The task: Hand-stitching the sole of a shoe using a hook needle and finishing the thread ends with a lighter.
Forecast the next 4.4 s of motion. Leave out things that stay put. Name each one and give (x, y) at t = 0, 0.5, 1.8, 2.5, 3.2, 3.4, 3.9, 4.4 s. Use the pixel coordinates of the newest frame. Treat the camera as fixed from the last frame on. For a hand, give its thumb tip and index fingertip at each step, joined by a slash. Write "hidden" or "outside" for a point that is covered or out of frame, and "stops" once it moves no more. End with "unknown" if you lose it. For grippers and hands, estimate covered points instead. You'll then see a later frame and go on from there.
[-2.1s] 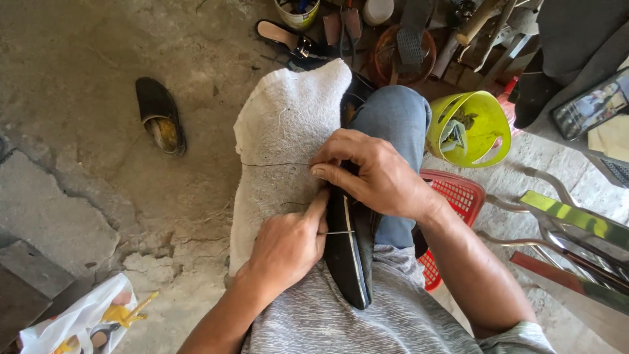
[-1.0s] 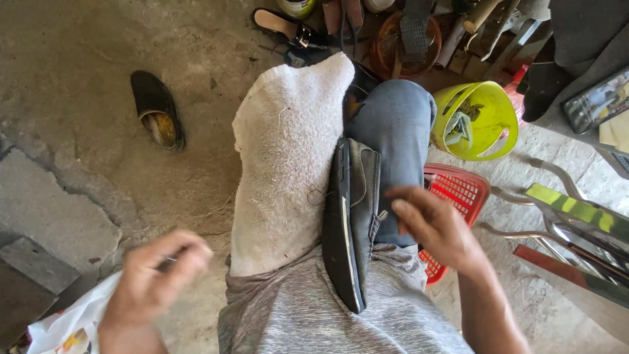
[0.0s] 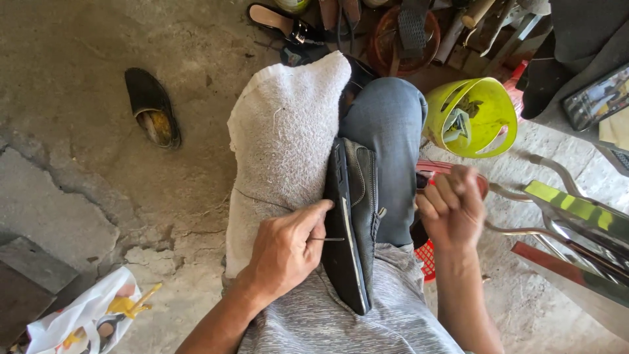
black leather loafer: (350, 226) (358, 218) (424, 266) (433, 244) (415, 247) (396, 216) (405, 209) (393, 220)
wooden-handled hook needle: (324, 239) (343, 239) (414, 352) (387, 327) (340, 279) (332, 273) (351, 275) hidden
left hand: (320, 220)/(329, 202) (335, 215)/(346, 202) (422, 311)/(434, 295) (406, 295)/(411, 277) (379, 278)/(357, 208) (368, 260)/(345, 199) (389, 265)/(356, 198) (353, 221)/(329, 186)
right hand: (472, 171)/(462, 188) (436, 173)/(434, 191) (436, 231)/(416, 217) (454, 226)/(440, 215) (436, 228)/(416, 214) (412, 205)/(427, 162) (383, 242)/(419, 179) (396, 222)/(407, 187)

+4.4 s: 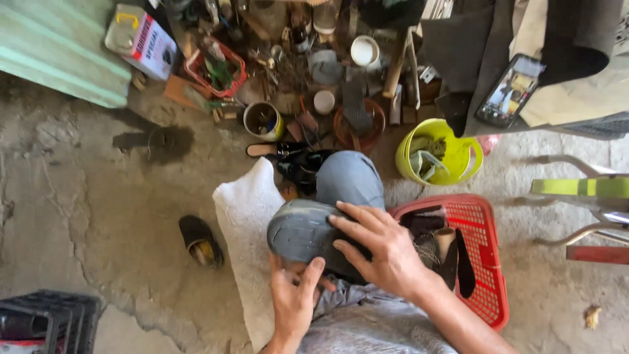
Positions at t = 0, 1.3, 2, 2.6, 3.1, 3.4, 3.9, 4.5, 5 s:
black leather loafer: (319, 239) (312, 227) (325, 230) (328, 228) (337, 228) stops
blue lighter: hidden outside (229, 228) (250, 266) (314, 260) (316, 260) (319, 262) (311, 263) (285, 241)
left hand: (320, 258)/(299, 239) outside (230, 239)/(223, 220) (259, 270)/(265, 252) (306, 247)/(326, 267) (316, 249)/(323, 275) (309, 252)/(324, 271) (297, 252)/(327, 265) (321, 248)/(281, 230)
right hand: (337, 244)/(331, 216) (325, 227)/(336, 223) (331, 241)/(336, 234) (343, 235)/(342, 239) (335, 264)/(333, 257) (332, 272)/(329, 263) (334, 274)/(331, 267) (349, 251)/(341, 252) (454, 214)/(454, 207)

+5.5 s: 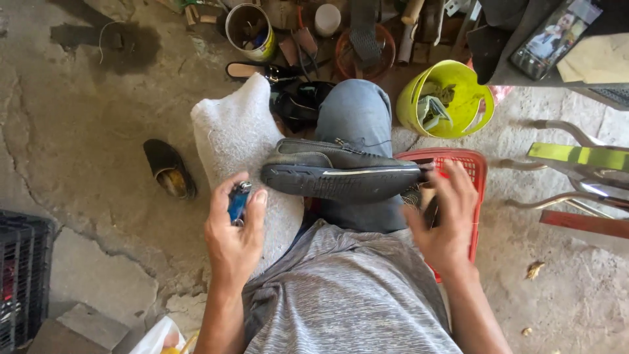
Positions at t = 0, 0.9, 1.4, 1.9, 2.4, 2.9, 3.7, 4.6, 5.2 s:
black leather loafer: (342, 172) (331, 167) (336, 155) (337, 151) (338, 150) (336, 160) (327, 194) (323, 163) (323, 187)
blue lighter: (238, 202) (277, 213) (318, 205) (320, 192) (321, 190) (273, 196) (294, 225) (270, 245) (262, 280)
left hand: (262, 196)/(246, 174) (300, 212)/(295, 194) (309, 193)/(329, 213) (309, 182)/(329, 204) (309, 180)/(333, 199) (300, 191)/(296, 181) (324, 227)/(321, 234) (303, 241)/(293, 251) (298, 262)/(268, 277)
right hand: (403, 206)/(430, 171) (343, 219)/(361, 152) (337, 189)/(380, 156) (348, 190)/(378, 157) (341, 183)/(380, 150) (350, 210)/(371, 139) (344, 236)/(355, 167) (343, 214)/(319, 177) (364, 207)/(336, 160)

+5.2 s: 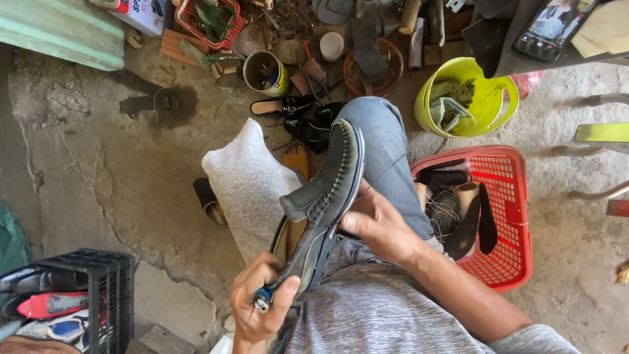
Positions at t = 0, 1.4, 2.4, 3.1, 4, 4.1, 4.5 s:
black leather loafer: (319, 206) (356, 196) (352, 195) (344, 198) (342, 198) (342, 198) (346, 204)
blue lighter: (263, 297) (316, 251) (358, 236) (344, 222) (348, 223) (349, 223) (312, 241)
black stitching thread: hidden hidden hidden (399, 251) (403, 249) (413, 246) (425, 238)
left hand: (294, 278)/(271, 294) (336, 254)/(326, 226) (369, 240)/(369, 229) (341, 208)/(346, 236) (344, 200)/(353, 234) (341, 213)/(358, 225) (324, 246)/(323, 231)
right hand: (345, 223)/(327, 180) (393, 189)/(384, 171) (377, 248)/(378, 242) (356, 255)/(358, 248) (359, 255)/(362, 249) (370, 249)/(371, 243) (385, 242)/(383, 237)

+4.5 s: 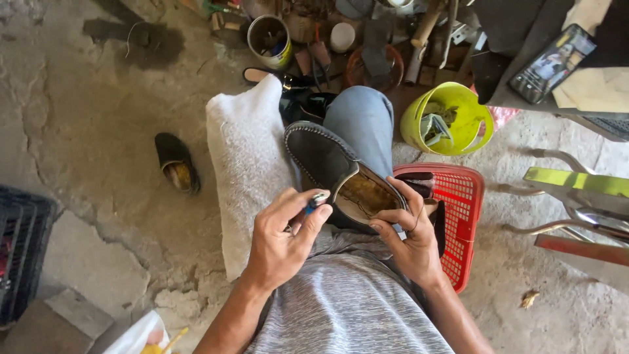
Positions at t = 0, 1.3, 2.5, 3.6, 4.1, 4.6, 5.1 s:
black leather loafer: (344, 179) (344, 179) (134, 219) (176, 199) (189, 205) (195, 203) (212, 174)
wooden-handled hook needle: hidden outside hidden hidden hidden (79, 217) (132, 216)
blue lighter: (314, 203) outside hidden hidden hidden hidden hidden
black stitching thread: (414, 224) (413, 211) (360, 202) (306, 245) (300, 205) (301, 202) hidden
left hand: (326, 210)/(328, 195) outside (11, 275)/(64, 153) (91, 206)/(127, 165) (69, 208)/(145, 140) (92, 191)/(126, 167) (118, 176)/(126, 168)
right hand: (374, 222)/(374, 217) (378, 213)/(376, 211) (331, 198)/(313, 213) (242, 264)/(253, 253) (263, 248)/(248, 252) (275, 229)/(268, 237) (299, 166)/(289, 204)

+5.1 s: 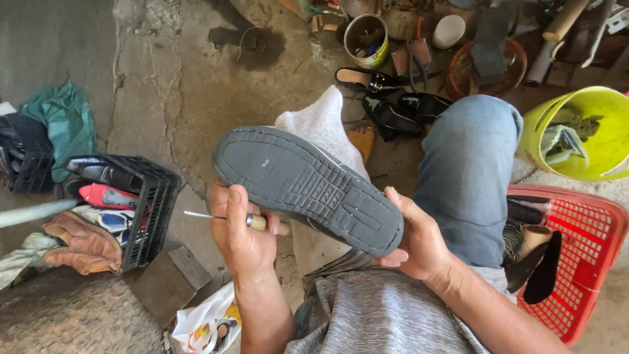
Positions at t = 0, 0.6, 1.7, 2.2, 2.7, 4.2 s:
black leather loafer: (307, 190) (315, 203) (198, 175) (291, 197) (315, 181) hidden
black leather loafer: (264, 147) (264, 147) (264, 147) (264, 147) (264, 147) (350, 163)
wooden-handled hook needle: (241, 220) (233, 248) (207, 225) hidden hidden (266, 237)
black stitching thread: hidden hidden hidden (463, 202) (455, 190) (443, 207)
left hand: (234, 187)/(239, 178) (260, 238)/(230, 198) (175, 199)/(162, 203) (286, 189)/(280, 194) (304, 170)/(294, 167) (274, 221)/(322, 233)
right hand: (389, 189)/(375, 227) (389, 180)/(369, 198) (445, 200)/(426, 191) (504, 180)/(482, 171) (489, 170)/(478, 166) (419, 208)/(392, 182)

